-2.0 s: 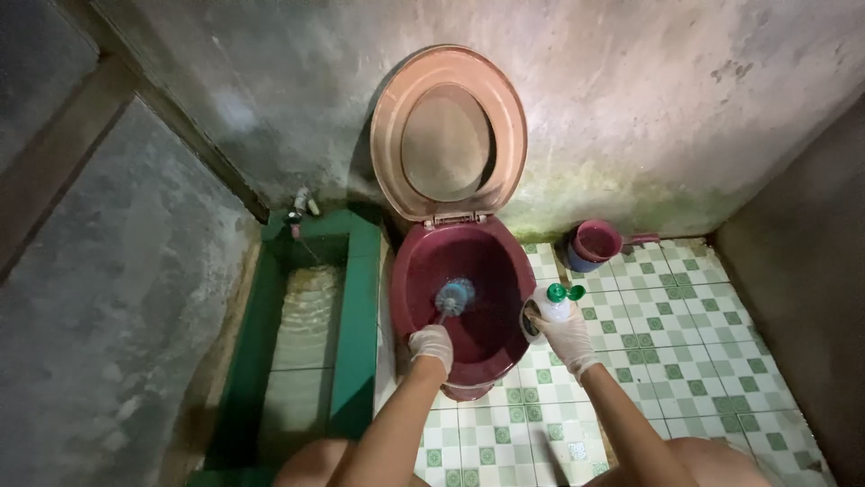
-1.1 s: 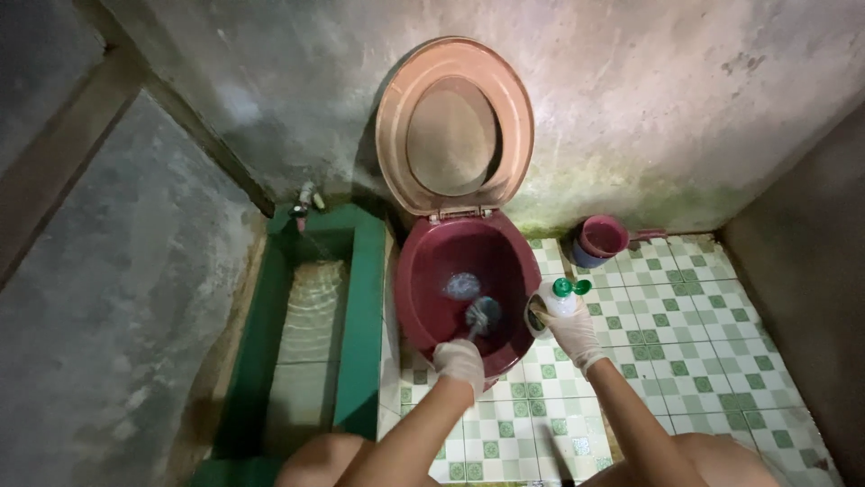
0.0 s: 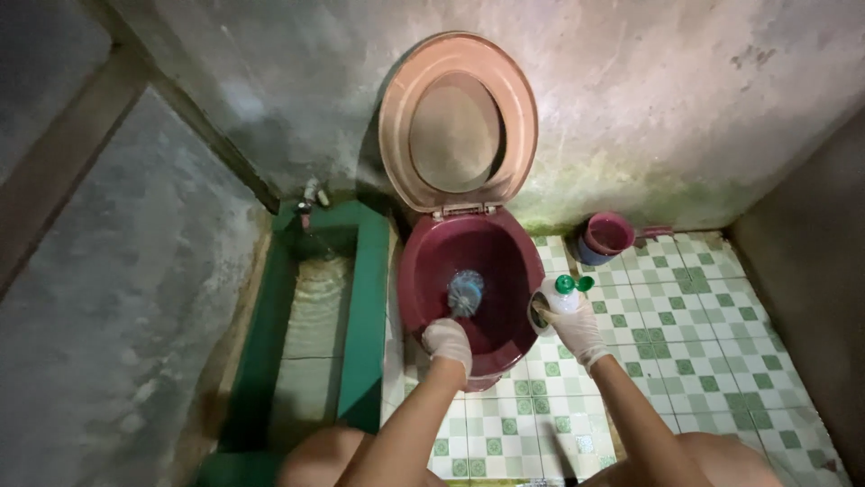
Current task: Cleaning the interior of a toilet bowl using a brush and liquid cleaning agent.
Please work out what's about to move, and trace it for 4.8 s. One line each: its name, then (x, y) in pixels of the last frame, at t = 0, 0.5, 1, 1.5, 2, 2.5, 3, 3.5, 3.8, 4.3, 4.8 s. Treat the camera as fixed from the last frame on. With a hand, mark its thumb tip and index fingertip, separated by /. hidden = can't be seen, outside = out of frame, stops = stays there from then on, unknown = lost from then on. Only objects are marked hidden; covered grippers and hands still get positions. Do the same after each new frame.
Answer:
blue and white toilet brush: (461, 302) (473, 315) (487, 327) (484, 331) (456, 309) (450, 300) (461, 298) (464, 301) (481, 333) (455, 313) (432, 280)
left hand: (449, 346)/(445, 338) (451, 369)/(450, 357) (450, 363)/(449, 352) (473, 366)/(468, 365) (467, 366)/(461, 369) (454, 341)/(448, 338) (454, 337)/(451, 338) (457, 339)/(458, 342) (489, 392)/(483, 390) (465, 374)/(453, 359) (418, 318)/(413, 293)

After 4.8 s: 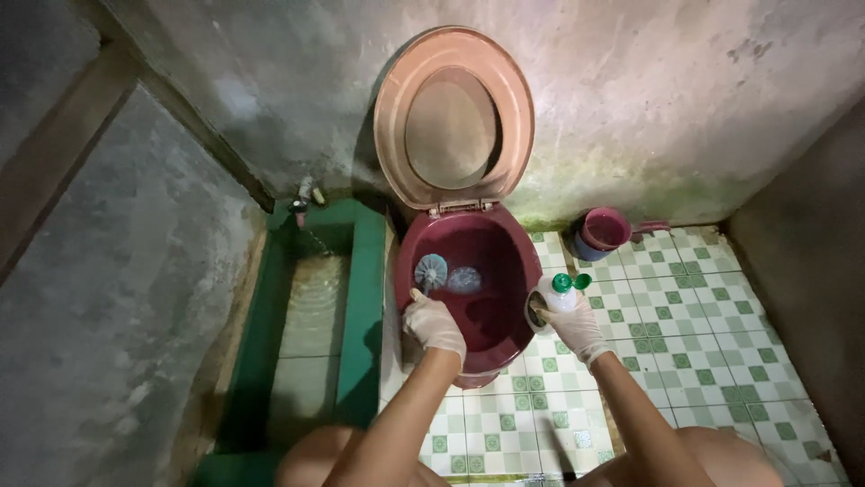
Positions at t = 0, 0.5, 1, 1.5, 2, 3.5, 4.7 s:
blue and white toilet brush: (430, 277) (423, 288) (437, 296) (473, 313) (478, 311) (477, 325) (485, 320)
left hand: (415, 317)/(410, 291) (414, 323)/(402, 311) (439, 335)/(415, 309) (473, 366)/(465, 344) (472, 366)/(467, 359) (475, 371)/(459, 346) (487, 369)/(475, 360)

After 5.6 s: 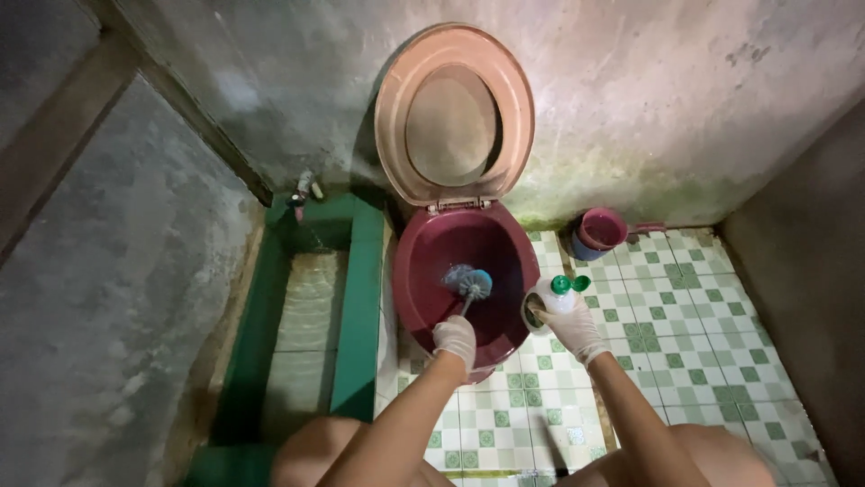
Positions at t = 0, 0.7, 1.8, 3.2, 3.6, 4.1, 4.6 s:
blue and white toilet brush: (473, 291) (456, 303) (452, 317) (455, 301) (466, 305) (452, 311) (442, 304)
white cleaner bottle with green cap: (549, 300) (552, 305) (552, 303) (551, 317) (549, 318) (564, 351) (565, 345)
left hand: (458, 326)/(453, 324) (461, 354)/(454, 348) (441, 358)/(426, 348) (465, 344)/(451, 340) (465, 353)/(455, 344) (446, 350)/(442, 334) (454, 330)/(444, 325)
right hand: (527, 312)/(544, 287) (532, 315)/(548, 290) (528, 313)/(547, 289) (548, 288)/(548, 296) (525, 320)/(535, 299) (535, 351)/(539, 341) (527, 351)/(526, 338)

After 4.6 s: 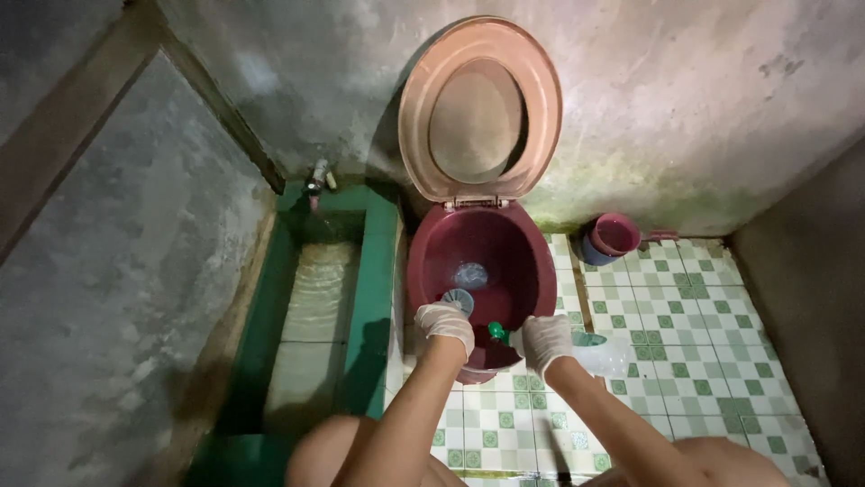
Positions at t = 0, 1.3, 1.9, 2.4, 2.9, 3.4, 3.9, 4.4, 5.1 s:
blue and white toilet brush: (457, 303) (460, 308) (458, 306) (455, 308) (469, 306) (494, 325) (487, 314) (492, 314) (492, 324)
white cleaner bottle with green cap: (573, 349) (529, 228) (511, 275) (589, 282) (568, 281) (568, 312) (553, 313) (552, 318) (556, 306)
left hand: (468, 330)/(457, 325) (464, 332)/(461, 328) (461, 337)/(458, 330) (463, 346)/(454, 335) (474, 351)/(456, 333) (502, 385)/(477, 358) (481, 369)/(483, 364) (487, 359)/(486, 354) (485, 370)/(479, 363)
right hand: (535, 353)/(534, 339) (492, 222)/(495, 219) (470, 285)/(473, 278) (556, 289)/(559, 281) (543, 292)/(560, 271) (539, 315)/(561, 284) (536, 316)/(549, 294) (529, 316)/(553, 300) (528, 300)/(552, 288)

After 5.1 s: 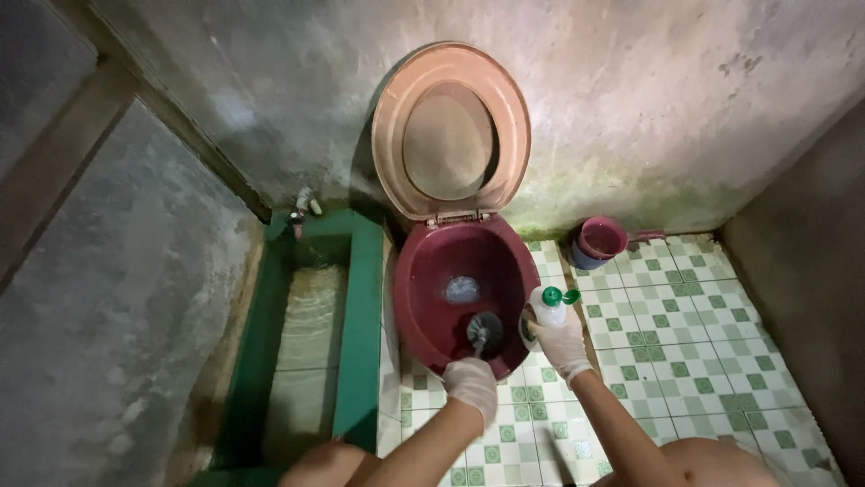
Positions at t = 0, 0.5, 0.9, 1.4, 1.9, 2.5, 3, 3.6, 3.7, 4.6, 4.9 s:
blue and white toilet brush: (482, 335) (486, 323) (474, 336) (470, 336) (461, 322) (477, 337) (470, 331) (494, 321) (491, 296) (495, 300) (493, 288)
white cleaner bottle with green cap: (545, 314) (544, 313) (544, 315) (546, 318) (552, 318) (564, 298) (553, 301) stops
left hand: (478, 383)/(472, 376) (473, 373)/(469, 365) (450, 351)/(446, 341) (480, 383)/(470, 371) (476, 367)/(466, 359) (482, 390)/(479, 390) (470, 379)/(474, 377) (486, 364)/(485, 366) (480, 355)/(477, 359) (485, 349)/(476, 361) (478, 328)/(469, 345)
right hand: (517, 310)/(540, 296) (522, 315)/(536, 296) (515, 314)/(537, 298) (512, 318)/(534, 299) (522, 312)/(542, 293) (539, 298)/(560, 284) (533, 297)/(551, 272) (528, 297)/(544, 284) (529, 294)/(544, 282) (523, 303)/(543, 286) (524, 303)/(545, 282)

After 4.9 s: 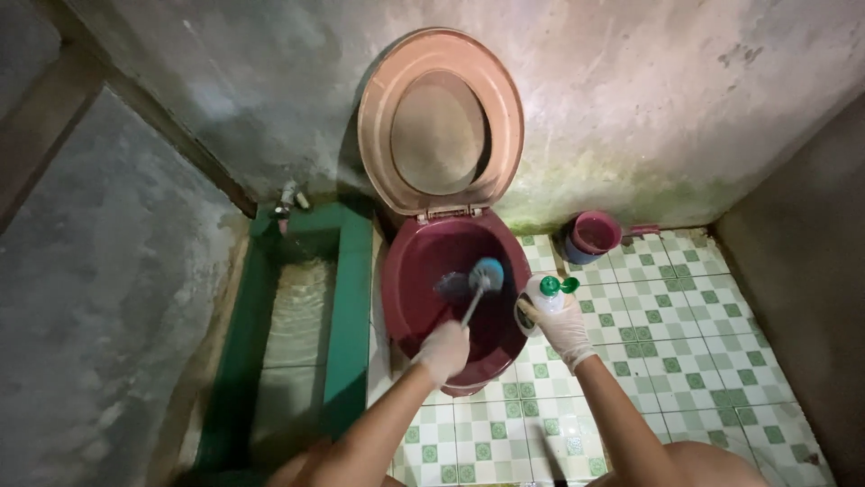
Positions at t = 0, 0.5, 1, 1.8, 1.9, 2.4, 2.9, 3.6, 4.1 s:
blue and white toilet brush: (482, 285) (481, 291) (476, 334) (480, 285) (476, 270) (480, 269) (487, 291) (436, 307) (461, 338)
left hand: (467, 326)/(458, 343) (474, 339)/(460, 348) (460, 396)/(456, 393) (464, 324)/(457, 339) (467, 314)/(461, 328) (471, 337)/(469, 340) (470, 356)/(470, 363) (430, 339)/(421, 350) (454, 388)/(449, 379)

